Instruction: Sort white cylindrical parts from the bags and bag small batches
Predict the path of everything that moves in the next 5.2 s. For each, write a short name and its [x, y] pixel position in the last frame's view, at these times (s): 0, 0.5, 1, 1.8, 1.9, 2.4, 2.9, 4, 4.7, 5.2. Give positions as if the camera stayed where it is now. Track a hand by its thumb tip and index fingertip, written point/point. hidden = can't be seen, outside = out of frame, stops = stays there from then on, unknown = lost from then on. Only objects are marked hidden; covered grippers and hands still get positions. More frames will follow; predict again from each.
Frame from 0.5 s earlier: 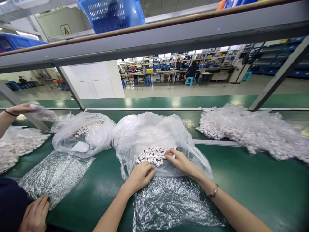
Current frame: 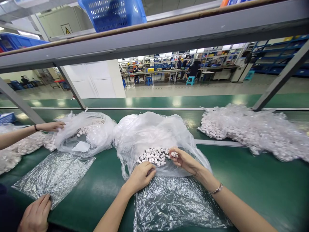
handful of white cylindrical parts: [174, 155] [170, 160] [167, 157] [165, 172] [165, 174] [163, 187] stops
handful of white cylindrical parts: hidden hidden hidden hidden hidden hidden hidden [166, 155] [163, 159] [164, 166]
right hand: [172, 147]/[170, 155] [164, 160]/[165, 163] [165, 160]/[163, 157] [157, 188]/[156, 186] [158, 191]/[154, 184] [167, 159]/[167, 156] [164, 157]/[165, 156] [160, 155]/[162, 157] [157, 158]/[160, 159] [159, 167]/[161, 171]

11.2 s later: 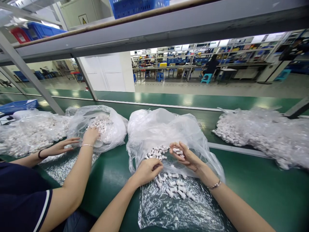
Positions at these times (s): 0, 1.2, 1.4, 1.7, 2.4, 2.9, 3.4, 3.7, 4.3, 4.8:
handful of white cylindrical parts: hidden [167, 157] [169, 156] [166, 179] hidden hidden hidden hidden hidden hidden
handful of white cylindrical parts: hidden hidden hidden hidden hidden [157, 158] [164, 154] [162, 156] [161, 155] [162, 181]
left hand: [162, 167]/[163, 169] [162, 169]/[161, 171] [160, 168]/[161, 169] [160, 166]/[160, 167] [157, 171]/[160, 173] [151, 157]/[153, 161] [148, 152]/[150, 156] [148, 154]/[150, 157] [149, 156]/[151, 158] [153, 165]/[154, 162]

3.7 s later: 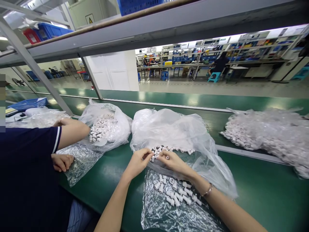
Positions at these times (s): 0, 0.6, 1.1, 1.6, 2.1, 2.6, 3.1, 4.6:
handful of white cylindrical parts: [167, 157] [166, 156] [167, 183] hidden hidden hidden hidden hidden
handful of white cylindrical parts: hidden hidden hidden hidden hidden [193, 148] [196, 152] [185, 176]
left hand: [153, 154]/[154, 157] [153, 156]/[155, 159] [157, 166]/[158, 163] [152, 148]/[153, 138] [159, 144]/[159, 135] [157, 144]/[159, 139] [156, 144]/[158, 140] [156, 144]/[159, 142]
right hand: [159, 157]/[160, 160] [165, 156]/[165, 154] [167, 188]/[167, 185] [182, 135]/[182, 135] [193, 147]/[195, 150] [195, 142]/[190, 144] [192, 144]/[191, 149] [182, 179]/[183, 179]

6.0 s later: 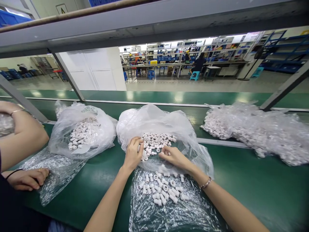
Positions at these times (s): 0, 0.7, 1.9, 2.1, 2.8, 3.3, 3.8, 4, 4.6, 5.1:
handful of white cylindrical parts: hidden hidden hidden hidden [169, 141] [169, 145] [162, 164] [160, 180] hidden hidden
right hand: [161, 152]/[163, 154] [160, 142]/[159, 148] [169, 142]/[171, 144] [173, 136]/[170, 142] [168, 140]/[165, 144] [167, 140]/[163, 147] [158, 166]/[158, 166] [160, 186]/[160, 181] [166, 140]/[166, 143] [167, 141]/[167, 142]

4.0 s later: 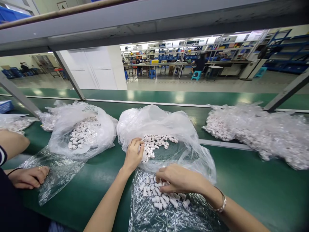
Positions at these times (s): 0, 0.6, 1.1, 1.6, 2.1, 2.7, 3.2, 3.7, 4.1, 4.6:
right hand: [161, 190]/[161, 184] [167, 141]/[167, 145] [168, 142]/[168, 143] [162, 148]/[165, 149] [158, 158]/[164, 156] [156, 161]/[162, 161] [151, 163]/[153, 161] [163, 188]/[165, 184] [153, 157]/[156, 153] [152, 156]/[153, 151]

